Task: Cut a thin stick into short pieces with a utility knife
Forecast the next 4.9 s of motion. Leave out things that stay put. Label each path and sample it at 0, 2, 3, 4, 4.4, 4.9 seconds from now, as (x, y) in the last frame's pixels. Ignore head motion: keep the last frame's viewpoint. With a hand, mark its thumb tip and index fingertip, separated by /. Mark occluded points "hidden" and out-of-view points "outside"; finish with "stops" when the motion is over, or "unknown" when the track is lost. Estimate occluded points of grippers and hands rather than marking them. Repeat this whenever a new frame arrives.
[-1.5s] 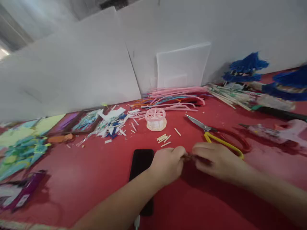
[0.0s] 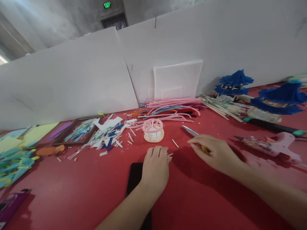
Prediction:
black and green utility knife: (273, 127) (243, 121) (226, 146) (208, 158) (215, 171) (203, 175)
thin wooden stick: hidden (193, 169) (194, 168) (193, 170) (186, 160) (189, 166)
left hand: (166, 157)/(167, 151) (187, 167)/(187, 185) (186, 168)/(188, 174) (191, 170)/(195, 161) (186, 162)/(190, 167) (190, 169)/(186, 179)
right hand: (194, 144)/(188, 145) (248, 115)/(242, 127) (213, 150)/(220, 149) (193, 169)/(194, 171) (204, 174)/(197, 162) (194, 182)/(192, 168)

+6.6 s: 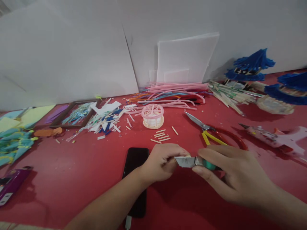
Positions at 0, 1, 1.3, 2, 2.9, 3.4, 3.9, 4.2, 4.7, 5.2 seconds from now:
black and green utility knife: (202, 163) (199, 165) (199, 166) (200, 173) (220, 146) (198, 168) (199, 168) (217, 134) (212, 173) (206, 175)
thin wooden stick: (187, 156) (189, 158) (189, 158) (191, 166) (185, 160) (188, 160) (188, 161) (195, 177) (189, 162) (182, 155)
left hand: (188, 157)/(191, 167) (179, 165)/(189, 169) (180, 165)/(189, 169) (189, 167)/(190, 177) (183, 158)/(186, 170) (180, 165)/(188, 171) (182, 164)/(189, 170) (184, 168)/(193, 182) (189, 166)/(189, 169) (194, 162)/(183, 150)
right hand: (197, 163)/(205, 167) (191, 165)/(201, 173) (191, 166)/(201, 173) (193, 175)/(204, 183) (212, 144)/(219, 155) (191, 167)/(198, 176) (190, 168)/(199, 177) (208, 138)/(215, 150) (200, 163)/(194, 167) (195, 164)/(188, 167)

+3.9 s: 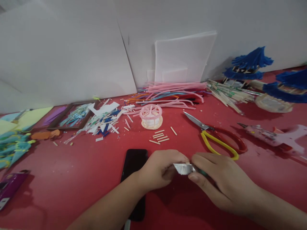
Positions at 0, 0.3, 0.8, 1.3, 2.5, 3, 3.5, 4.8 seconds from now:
black and green utility knife: (198, 170) (216, 135) (211, 175) (205, 177) (215, 184) (214, 176) (211, 178) (197, 167)
thin wooden stick: (187, 163) (194, 179) (187, 164) (181, 156) (183, 157) (187, 158) stops
left hand: (180, 166)/(187, 172) (183, 170)/(192, 184) (188, 167)/(188, 171) (193, 164)/(181, 152) (192, 161)/(182, 151) (193, 159)/(185, 157) (182, 161)/(190, 165) (187, 160)/(187, 164)
right hand: (189, 171)/(198, 179) (207, 139)/(214, 150) (198, 165)/(192, 169) (194, 166)/(187, 169) (196, 168)/(198, 180) (198, 162)/(191, 162) (196, 165)/(191, 166) (189, 168)/(196, 171)

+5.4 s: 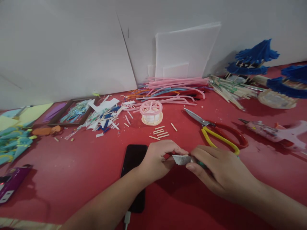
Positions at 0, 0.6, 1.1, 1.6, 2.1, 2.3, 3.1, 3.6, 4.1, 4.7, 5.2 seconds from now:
black and green utility knife: (196, 161) (202, 161) (197, 166) (197, 166) (201, 170) (201, 170) (225, 183) (227, 186) (221, 177) (216, 173) (209, 179)
thin wooden stick: (185, 155) (186, 157) (188, 158) (188, 159) (189, 164) (190, 164) (190, 161) (191, 163) (192, 162) (183, 157) (190, 159)
left hand: (184, 154)/(186, 160) (189, 160)/(187, 169) (189, 158)/(188, 163) (191, 160)/(188, 163) (196, 164)/(190, 172) (196, 164)/(189, 173) (191, 162)/(189, 169) (194, 165)/(192, 170) (194, 166)/(194, 169) (194, 163)/(179, 153) (198, 168)/(187, 157)
right hand: (188, 162)/(195, 167) (195, 161)/(203, 169) (191, 167)/(198, 173) (189, 165)/(197, 172) (196, 173)/(204, 176) (195, 175)/(203, 178) (201, 164)/(193, 163) (202, 167)/(196, 169) (203, 160)/(203, 170) (198, 159)/(194, 163) (192, 166)/(192, 172)

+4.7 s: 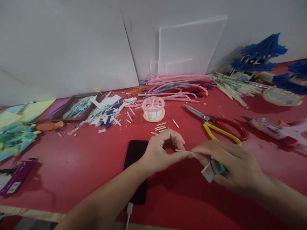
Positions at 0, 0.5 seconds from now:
black and green utility knife: (217, 167) (210, 173)
thin wooden stick: (184, 151) (191, 154)
left hand: (196, 157)/(181, 148) (199, 162)/(189, 152)
right hand: (199, 154)/(195, 157) (193, 161)/(193, 167)

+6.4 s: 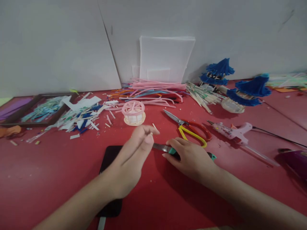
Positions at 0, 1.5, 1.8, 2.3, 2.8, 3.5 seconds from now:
black and green utility knife: (175, 152) (172, 160) (174, 162) (174, 164) (194, 139) (173, 162)
left hand: (147, 133)/(152, 134) (156, 157)/(162, 157) (163, 157)/(165, 159) (165, 156)/(164, 162) (167, 158)/(167, 164) (158, 156)/(167, 161)
right hand: (167, 153)/(168, 150) (166, 162)/(170, 164) (168, 164)/(172, 167) (167, 167)/(176, 171) (186, 138)/(189, 145) (167, 163)/(175, 169)

